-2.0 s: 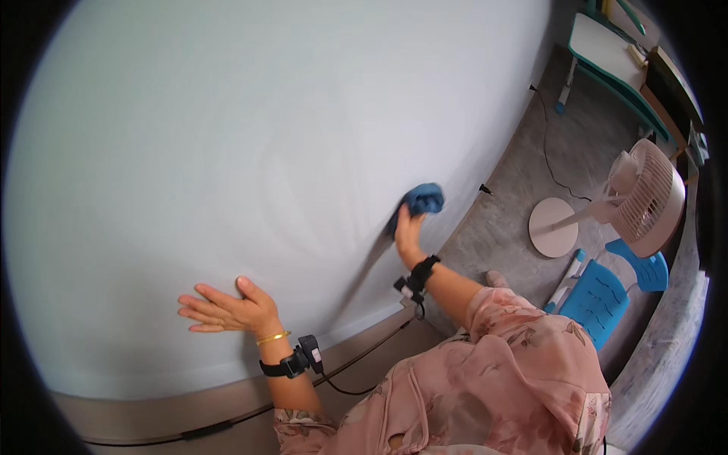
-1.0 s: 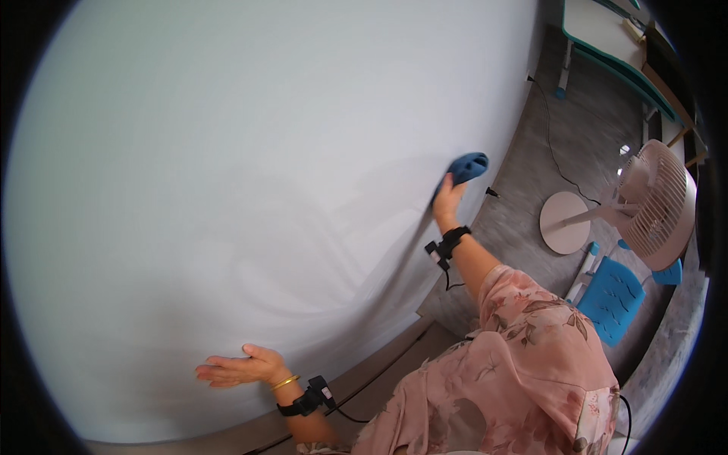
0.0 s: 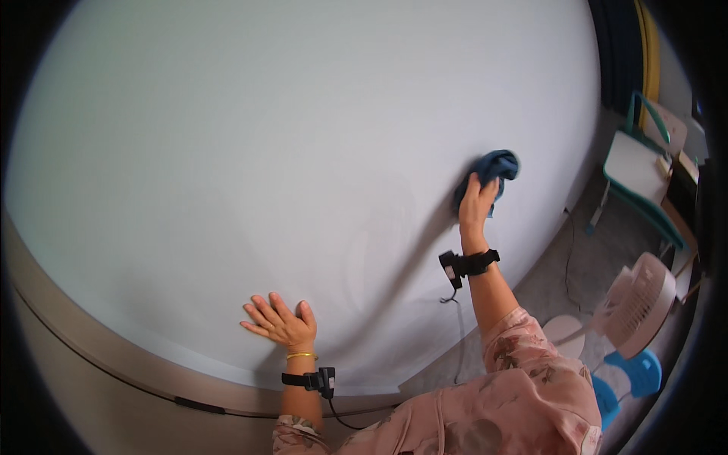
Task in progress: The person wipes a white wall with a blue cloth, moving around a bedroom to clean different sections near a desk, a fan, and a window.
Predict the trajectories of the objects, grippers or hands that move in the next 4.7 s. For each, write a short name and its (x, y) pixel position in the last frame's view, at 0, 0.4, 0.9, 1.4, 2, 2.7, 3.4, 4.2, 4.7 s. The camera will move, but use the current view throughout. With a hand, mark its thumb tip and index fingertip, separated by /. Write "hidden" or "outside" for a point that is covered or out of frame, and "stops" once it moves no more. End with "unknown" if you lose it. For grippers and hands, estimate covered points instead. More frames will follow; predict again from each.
blue cloth: (491, 173) (315, 263) (256, 197) outside (113, 96) (92, 276) (164, 308) (65, 216) outside
left hand: (299, 303)/(267, 292) (298, 296)/(266, 283) (306, 296)/(281, 286) (309, 312)/(286, 298) (311, 314)/(285, 300) (314, 315)/(289, 301) (314, 314)/(290, 300) (312, 319)/(288, 307) (311, 320)/(292, 311)
right hand: (472, 175)/(480, 174) (332, 281)/(316, 279) (263, 234)/(241, 221) outside (143, 91)/(112, 101) (93, 264)/(92, 287) (187, 320)/(181, 323) (78, 232)/(74, 241) outside

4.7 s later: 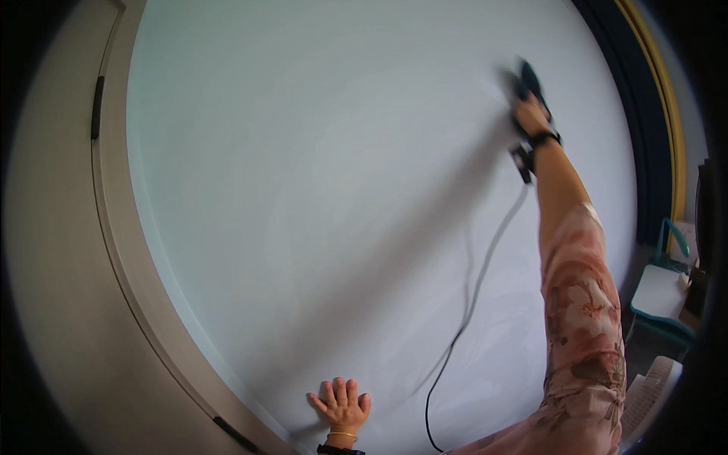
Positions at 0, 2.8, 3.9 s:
blue cloth: (531, 91) (479, 336) (565, 336)
left hand: (365, 395)/(351, 384) (363, 381)/(341, 363) (414, 378)/(409, 357)
right hand: (517, 110)/(518, 105) (450, 359)/(461, 345) (560, 334)/(563, 339)

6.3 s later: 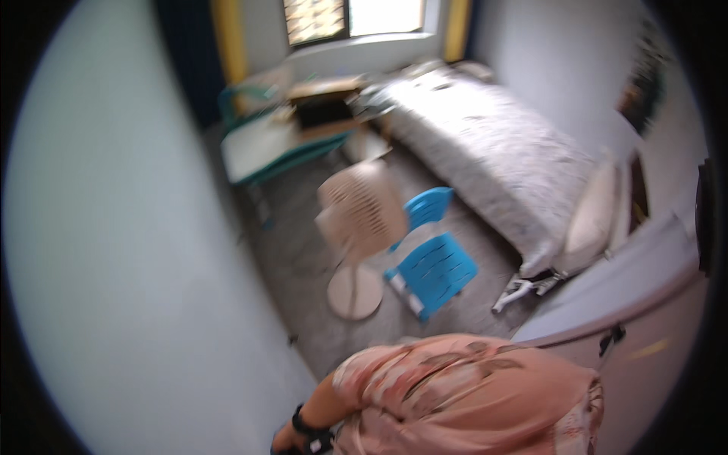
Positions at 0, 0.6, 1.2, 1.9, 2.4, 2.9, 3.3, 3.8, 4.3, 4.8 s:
blue cloth: hidden (256, 382) (251, 413) outside hidden hidden (138, 298) hidden hidden hidden
right hand: (302, 454)/(287, 454) (253, 389)/(254, 380) (245, 403)/(239, 406) outside unknown

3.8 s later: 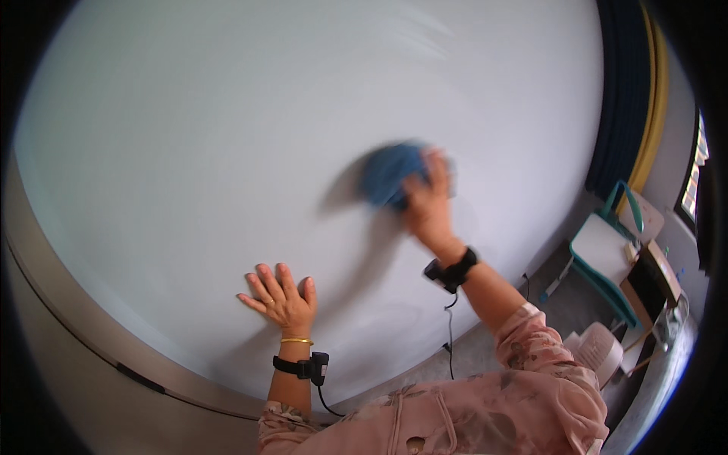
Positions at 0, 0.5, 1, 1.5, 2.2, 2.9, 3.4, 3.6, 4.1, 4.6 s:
blue cloth: (398, 175) (253, 228) (157, 214) (233, 192) (368, 360) (325, 364) (405, 329) (427, 321) (407, 375) (420, 366)
left hand: (307, 279)/(279, 261) (312, 275)/(286, 258) (319, 269)/(296, 251) (280, 336)/(260, 323) (266, 357)/(232, 339) (342, 376)/(332, 348) (344, 366)/(339, 340) (350, 371)/(348, 346) (355, 401)/(365, 383) (352, 398)/(363, 382)
right hand: (412, 192)/(408, 177) (273, 233)/(250, 226) (168, 224)/(159, 210) (235, 219)/(221, 211) (370, 372)/(363, 370) (318, 386)/(327, 365) (395, 342)/(413, 328) (413, 331)/(433, 318) (413, 370)/(411, 375) (427, 366)/(424, 366)

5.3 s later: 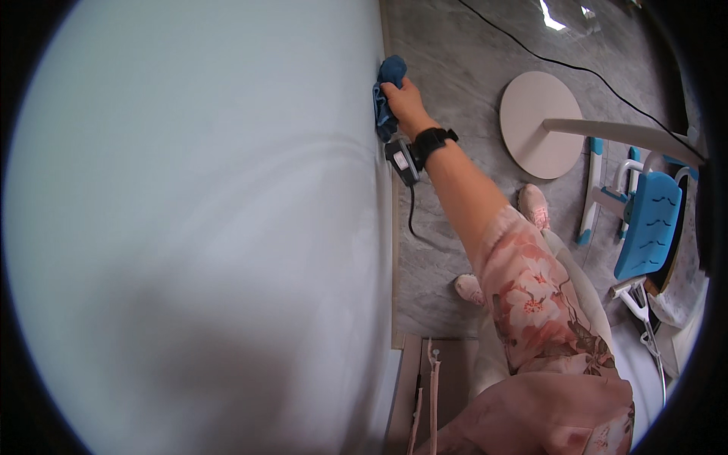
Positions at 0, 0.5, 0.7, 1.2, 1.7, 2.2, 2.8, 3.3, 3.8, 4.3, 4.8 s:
blue cloth: (388, 93) (395, 99) (382, 62) (381, 63) (377, 33) (322, 5) outside hidden hidden hidden hidden
left hand: outside outside outside outside outside (346, 454)/(334, 451) outside unknown
right hand: (388, 86)/(389, 80) (392, 87)/(391, 88) (382, 74)/(378, 68) (368, 54)/(372, 53) (360, 16)/(360, 20) (261, 43)/(298, 6) outside unknown

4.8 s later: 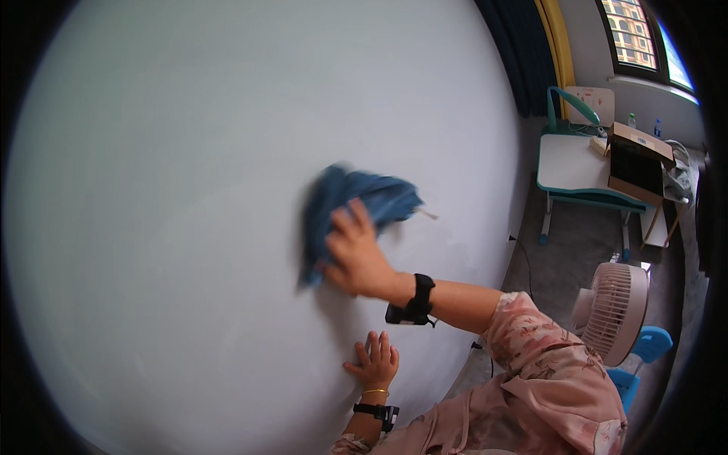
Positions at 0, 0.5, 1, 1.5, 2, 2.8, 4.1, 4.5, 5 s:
blue cloth: (350, 213) (373, 111) (392, 40) (356, 41) (416, 362) hidden hidden hidden (691, 229)
left hand: (392, 348)/(385, 330) (395, 347)/(387, 332) (399, 344)/(391, 326) (396, 347)/(388, 331) (399, 342)/(392, 326) (420, 353)/(409, 338) unknown
right hand: (338, 247)/(337, 221) (335, 137)/(344, 118) (350, 37)/(356, 34) (323, 41)/(340, 30) (424, 348)/(420, 350) unknown

